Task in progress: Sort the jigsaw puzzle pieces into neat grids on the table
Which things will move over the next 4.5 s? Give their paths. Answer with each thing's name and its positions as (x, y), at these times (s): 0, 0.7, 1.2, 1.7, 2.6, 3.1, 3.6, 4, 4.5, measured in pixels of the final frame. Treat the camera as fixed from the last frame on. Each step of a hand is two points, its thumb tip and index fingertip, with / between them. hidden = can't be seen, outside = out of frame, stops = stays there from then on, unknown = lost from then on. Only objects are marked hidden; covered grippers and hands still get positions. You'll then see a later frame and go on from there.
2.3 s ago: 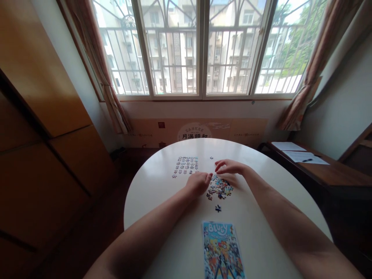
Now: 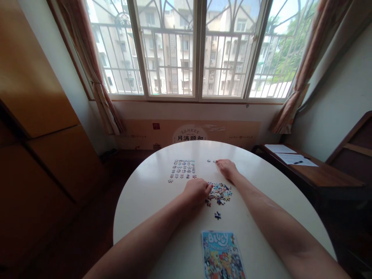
small jigsaw puzzle piece: hidden hidden hidden hidden hidden (211, 176) (219, 166) (218, 164) (218, 162)
right hand: (217, 161)/(215, 164) (214, 164)/(213, 161) (213, 164)/(212, 162) (211, 165)/(212, 162) (209, 173)/(211, 174) (213, 176)/(211, 176) (220, 167)/(218, 166) (223, 165)/(219, 164) (221, 166)/(217, 167)

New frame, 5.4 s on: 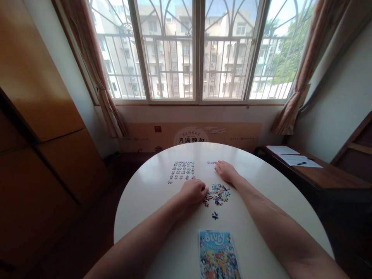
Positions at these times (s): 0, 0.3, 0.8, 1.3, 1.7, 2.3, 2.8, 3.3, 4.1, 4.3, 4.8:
small jigsaw puzzle piece: hidden hidden hidden hidden hidden (207, 187) (213, 174) (226, 167) (220, 164) stops
left hand: (208, 190)/(202, 194) (207, 190)/(203, 194) (207, 190)/(202, 194) (203, 186)/(205, 186) stops
right hand: (216, 168)/(216, 163) (216, 168)/(216, 163) (216, 168)/(216, 163) (212, 177)/(217, 178) (210, 185)/(217, 183) (208, 189)/(215, 186) (214, 175)/(215, 174) (229, 167)/(225, 167) (222, 168)/(218, 165) stops

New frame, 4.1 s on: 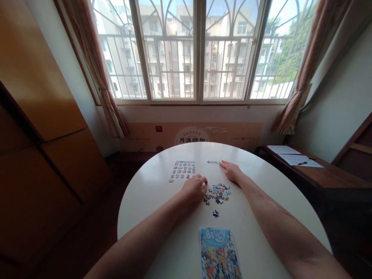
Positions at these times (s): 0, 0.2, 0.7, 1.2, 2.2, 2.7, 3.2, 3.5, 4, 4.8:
left hand: (206, 186)/(207, 186) (206, 186)/(207, 186) (206, 186)/(207, 186) (206, 187)/(213, 184) (213, 190)/(214, 187) stops

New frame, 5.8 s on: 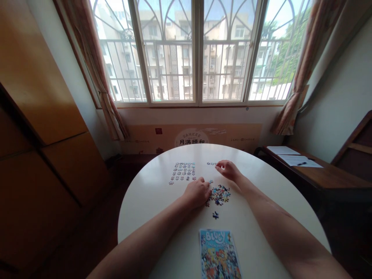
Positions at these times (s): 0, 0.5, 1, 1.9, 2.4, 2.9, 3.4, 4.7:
small jigsaw puzzle piece: (211, 181) (209, 183) (216, 178) (212, 172) (210, 171) (209, 169) stops
right hand: (216, 167)/(216, 169) (211, 183)/(210, 181) (218, 177)/(215, 177) (214, 171)/(210, 172) (213, 172)/(209, 174) (215, 171)/(210, 169) (215, 171)/(209, 167) (212, 169)/(209, 168)

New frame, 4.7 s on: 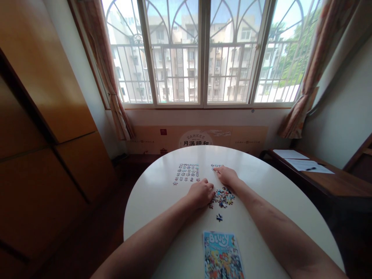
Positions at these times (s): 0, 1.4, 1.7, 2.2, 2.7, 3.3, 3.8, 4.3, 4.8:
small jigsaw puzzle piece: hidden hidden (224, 186) (218, 177) (218, 176) (216, 171) stops
right hand: (217, 171)/(214, 169) (219, 180)/(220, 179) (225, 188)/(227, 184) (217, 176)/(222, 180) (221, 179)/(219, 178) (221, 174)/(217, 172) stops

